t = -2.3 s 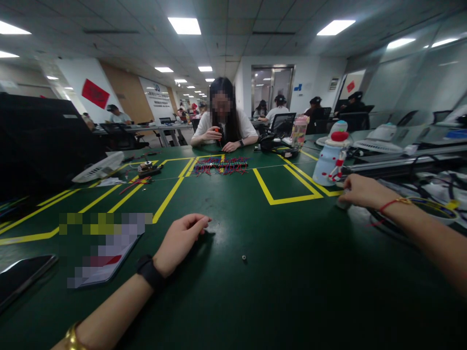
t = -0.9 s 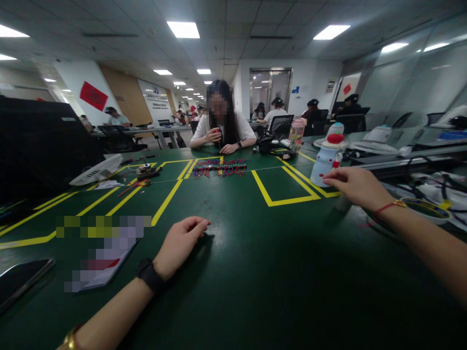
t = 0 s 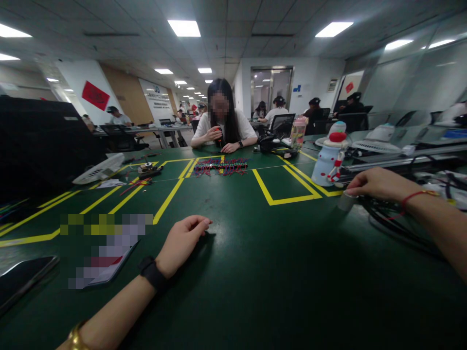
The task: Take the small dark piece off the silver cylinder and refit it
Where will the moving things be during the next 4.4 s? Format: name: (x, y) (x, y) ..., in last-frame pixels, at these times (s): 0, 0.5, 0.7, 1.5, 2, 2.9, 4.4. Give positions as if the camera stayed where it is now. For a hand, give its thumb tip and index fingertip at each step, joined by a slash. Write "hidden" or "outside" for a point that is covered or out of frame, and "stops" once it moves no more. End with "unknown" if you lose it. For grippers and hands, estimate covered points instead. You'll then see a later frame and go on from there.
silver metal cylinder: (346, 201) (346, 201) (345, 201) (253, 242) (254, 244) (341, 198) (343, 196)
small dark metal nut: (347, 191) (348, 191) (348, 191) (253, 235) (253, 238) (244, 256) hidden
left hand: (210, 221)/(212, 224) (210, 221)/(212, 224) (211, 221)/(212, 224) (226, 227)/(233, 224) (240, 233)/(244, 233) (208, 218)/(210, 220) (210, 219)/(211, 221)
right hand: (347, 193)/(350, 191) (351, 199)/(349, 191) (349, 199)/(351, 193) (258, 259)/(251, 228) (259, 259)/(254, 238) (336, 198)/(345, 188) (312, 192)/(306, 192)

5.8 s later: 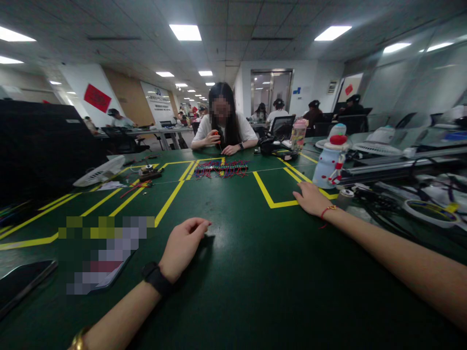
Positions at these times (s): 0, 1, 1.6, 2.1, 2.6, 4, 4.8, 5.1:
silver metal cylinder: (345, 198) (345, 198) (345, 198) (345, 198) (345, 198) (244, 246) (287, 209) (353, 200)
small dark metal nut: hidden hidden (334, 181) (346, 189) (347, 192) (245, 237) (244, 254) (244, 254)
left hand: (210, 222)/(211, 225) (209, 221)/(211, 225) (209, 222)/(211, 225) (209, 224)/(211, 224) (210, 224)/(212, 225) (242, 236)/(248, 237) (218, 223)/(223, 228) (205, 216)/(209, 222)

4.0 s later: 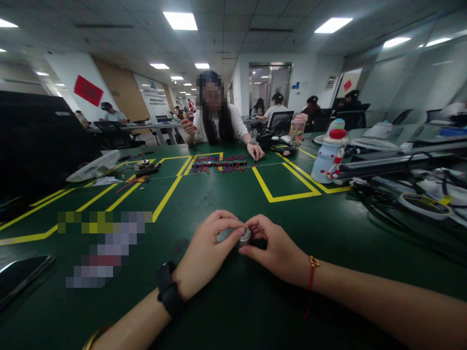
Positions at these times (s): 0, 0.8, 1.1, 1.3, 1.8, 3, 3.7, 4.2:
silver metal cylinder: (244, 238) (287, 202) (351, 193) (351, 194) (351, 196) (351, 196) (351, 196) (252, 235)
small dark metal nut: (244, 230) (244, 247) (244, 247) (244, 247) (280, 199) (351, 184) (355, 187) (252, 224)
left hand: (242, 228)/(248, 230) (217, 217)/(223, 222) (204, 210)/(209, 216) (205, 210)/(210, 217) (206, 212)/(210, 218) (209, 212)/(211, 219) (209, 214)/(212, 221) (214, 217)/(216, 220)
right hand: (244, 252)/(244, 231) (287, 208)/(285, 191) (342, 195)/(349, 183) (318, 200)/(323, 182) (287, 201)/(281, 200) (357, 186)/(352, 183) (347, 197)/(353, 184) (256, 246)/(252, 223)

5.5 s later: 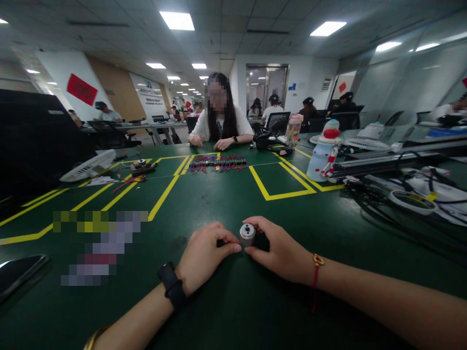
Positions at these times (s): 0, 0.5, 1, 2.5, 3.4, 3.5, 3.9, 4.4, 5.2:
silver metal cylinder: (247, 236) (249, 237) hidden (340, 195) stops
small dark metal nut: (240, 247) (238, 246) (238, 246) (247, 237) (287, 192) (318, 173) (345, 182) stops
left hand: (240, 245)/(239, 246) (230, 232)/(230, 230) (205, 215)/(206, 219) (242, 249)/(249, 237) (217, 222)/(221, 221) (212, 217)/(215, 218) stops

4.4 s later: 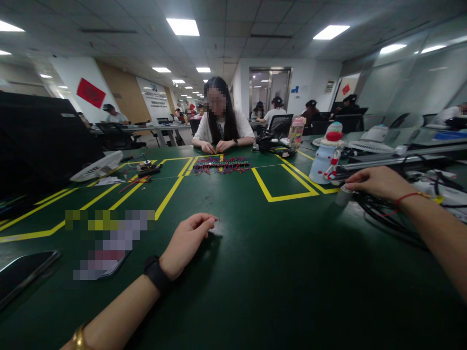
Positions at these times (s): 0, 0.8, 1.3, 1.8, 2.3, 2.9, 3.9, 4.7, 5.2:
silver metal cylinder: (343, 196) (343, 196) (343, 196) (336, 195) (250, 237) (251, 236) (344, 197) (347, 197) (348, 197)
small dark metal nut: (346, 185) (345, 186) (344, 188) (338, 184) (252, 227) (251, 229) (243, 246) (309, 179) (343, 185)
left hand: (216, 219)/(218, 221) (215, 220)/(218, 221) (216, 220)/(218, 222) (216, 220)/(218, 222) (218, 220)/(221, 222) (239, 221)/(242, 219) (209, 216)/(211, 215) (210, 218)/(212, 218) (211, 219)/(212, 219)
right hand: (345, 187)/(349, 184) (343, 186)/(348, 187) (344, 188)/(349, 186) (336, 190)/(339, 182) (252, 241)/(247, 226) (252, 249)/(248, 224) (336, 195)/(349, 187) (311, 181)/(311, 181) (343, 183)/(351, 186)

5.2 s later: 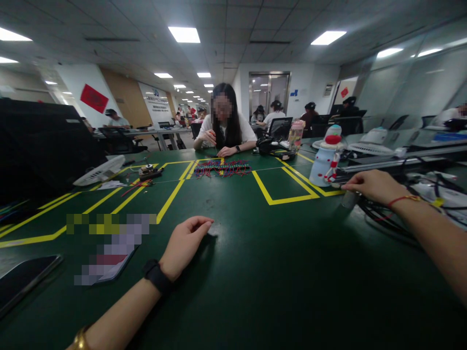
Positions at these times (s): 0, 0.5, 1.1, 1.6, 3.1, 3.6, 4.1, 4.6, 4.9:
silver metal cylinder: (349, 198) (349, 198) (340, 195) (253, 240) (334, 191) (343, 199) stops
small dark metal nut: (344, 188) (347, 187) (340, 185) (252, 232) (245, 246) (245, 246) (294, 197) (343, 190) (344, 191)
left hand: (212, 222)/(214, 222) (213, 222)/(214, 222) (213, 222)/(214, 222) (233, 229)/(237, 224) (208, 216)/(207, 216) (210, 219)/(209, 220) stops
right hand: (344, 186)/(352, 189) (345, 187)/(354, 188) (340, 191)/(342, 185) (255, 247)/(250, 233) (326, 194)/(333, 187) (275, 224)/(265, 211) (293, 196)/(295, 195) (342, 189)/(352, 189) (344, 190)/(351, 188)

